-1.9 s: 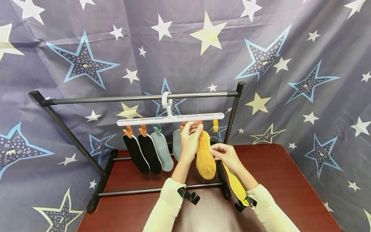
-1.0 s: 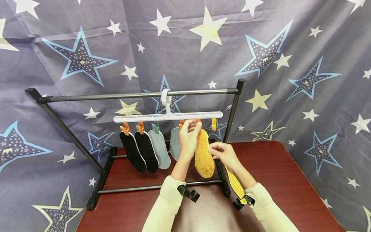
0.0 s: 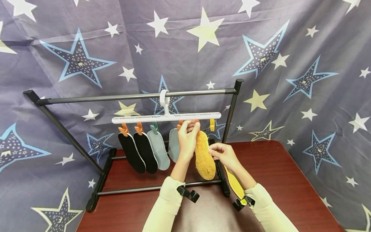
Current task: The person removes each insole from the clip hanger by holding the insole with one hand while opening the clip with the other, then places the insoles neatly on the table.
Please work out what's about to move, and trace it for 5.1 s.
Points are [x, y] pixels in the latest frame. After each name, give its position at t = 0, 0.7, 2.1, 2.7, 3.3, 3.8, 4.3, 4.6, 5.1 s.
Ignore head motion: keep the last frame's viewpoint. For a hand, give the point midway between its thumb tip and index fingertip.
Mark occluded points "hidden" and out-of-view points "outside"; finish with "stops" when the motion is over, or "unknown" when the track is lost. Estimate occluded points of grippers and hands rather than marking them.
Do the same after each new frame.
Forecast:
yellow fuzzy insole: [204, 156] [205, 157] [209, 157] [211, 157] [215, 158] [219, 160] [227, 160] [232, 162] [240, 161]
right hand: [203, 150] [204, 150] [209, 150] [212, 151] [216, 152] [219, 154] [228, 153] [233, 155] [239, 155]

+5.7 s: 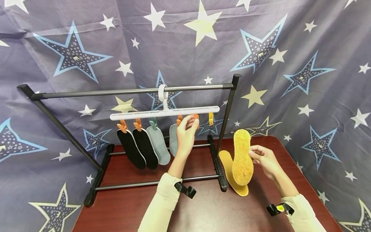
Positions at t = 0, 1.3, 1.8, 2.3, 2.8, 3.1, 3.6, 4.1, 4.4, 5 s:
yellow fuzzy insole: [242, 158] [234, 170] [233, 170] stops
right hand: [242, 151] [231, 161] [230, 162] stops

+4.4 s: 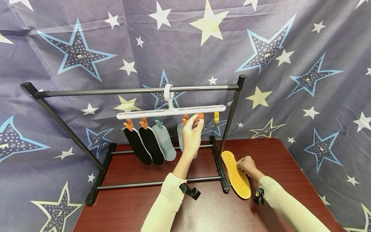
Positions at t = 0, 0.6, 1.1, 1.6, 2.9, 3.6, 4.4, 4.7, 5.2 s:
light blue insole: [181, 139] [181, 139] [181, 139] [181, 139] [181, 139] [181, 139] [181, 139] [181, 139] [193, 146]
left hand: [196, 117] [197, 116] [198, 116] [197, 117] [192, 119] [177, 121] [183, 118] stops
right hand: [232, 165] [232, 166] [233, 167] [233, 166] [232, 163] [220, 148] [203, 142] [200, 141] [196, 141]

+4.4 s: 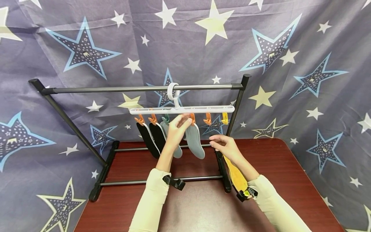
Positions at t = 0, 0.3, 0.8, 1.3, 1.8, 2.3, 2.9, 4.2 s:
light blue insole: [195, 140] [195, 140] [197, 144] [196, 147] [195, 150] stops
right hand: [205, 140] [203, 139] [199, 140] [196, 143] stops

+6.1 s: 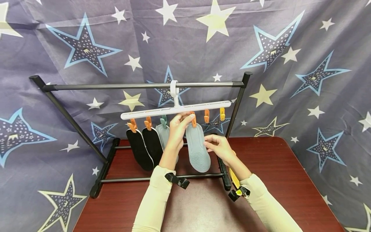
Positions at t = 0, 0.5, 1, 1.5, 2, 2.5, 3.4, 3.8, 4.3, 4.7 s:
light blue insole: [198, 148] [199, 148] [199, 148] [200, 148] [200, 149] [201, 150] [203, 152] [204, 152] [206, 151] [207, 150]
right hand: [198, 141] [199, 141] [200, 141] [200, 141] [201, 141] [201, 142] [202, 143] [204, 144] [206, 143] [207, 141]

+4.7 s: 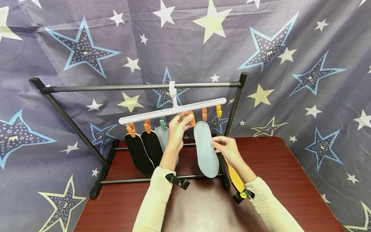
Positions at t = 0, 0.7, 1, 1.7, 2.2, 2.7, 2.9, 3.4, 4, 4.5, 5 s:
light blue insole: [206, 150] [209, 149] [212, 151] [220, 156] [228, 159] [234, 161] [236, 162] [240, 165] [240, 167] [239, 168] [238, 170]
right hand: [206, 141] [210, 141] [213, 141] [219, 146] [227, 148] [232, 151] [233, 151] [237, 153] [237, 157] [236, 158] [236, 159]

